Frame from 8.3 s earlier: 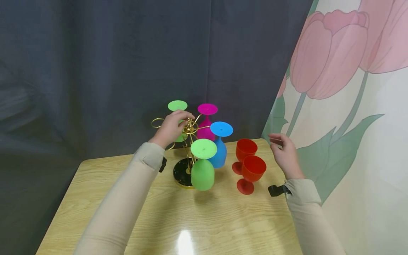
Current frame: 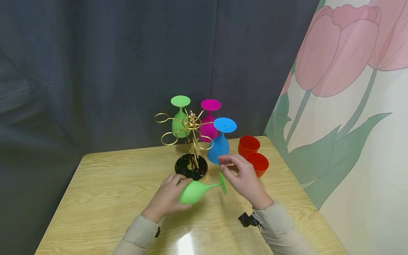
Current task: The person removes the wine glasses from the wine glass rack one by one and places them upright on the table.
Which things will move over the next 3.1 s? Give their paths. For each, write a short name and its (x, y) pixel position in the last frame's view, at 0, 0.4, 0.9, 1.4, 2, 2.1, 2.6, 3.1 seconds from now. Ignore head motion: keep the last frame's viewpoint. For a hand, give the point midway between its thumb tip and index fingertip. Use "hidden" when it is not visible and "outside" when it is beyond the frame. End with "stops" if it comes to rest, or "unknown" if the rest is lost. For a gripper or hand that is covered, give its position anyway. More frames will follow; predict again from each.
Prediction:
green plastic wine glass: (199, 190) (199, 191) (200, 192) (200, 192) (202, 193) (203, 193) (207, 195) (223, 189)
left hand: (196, 193) (197, 193) (197, 195) (197, 195) (201, 195) (202, 195) (205, 194) (191, 161)
right hand: (223, 164) (213, 183) (210, 190) (212, 189) (214, 189) (215, 190) (219, 193) (233, 195)

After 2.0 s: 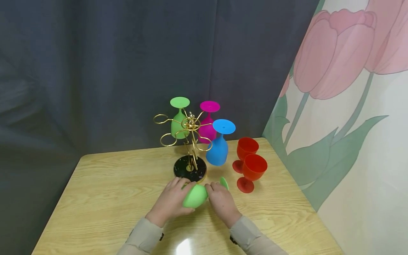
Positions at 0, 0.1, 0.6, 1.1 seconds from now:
green plastic wine glass: (201, 194) (201, 194) (205, 196) (221, 190)
left hand: (200, 196) (201, 196) (203, 195) (190, 162)
right hand: (213, 190) (213, 191) (217, 194) (232, 196)

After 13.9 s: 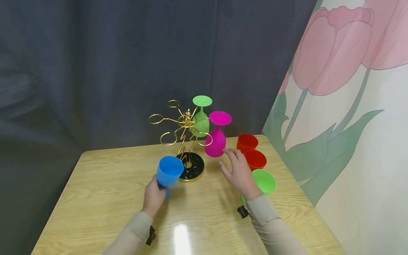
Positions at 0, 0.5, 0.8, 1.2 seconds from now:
blue plastic wine glass: (168, 176) (155, 165) (150, 160) hidden
left hand: (169, 182) (162, 170) (156, 167) unknown
right hand: (226, 157) (227, 139) (222, 123) unknown

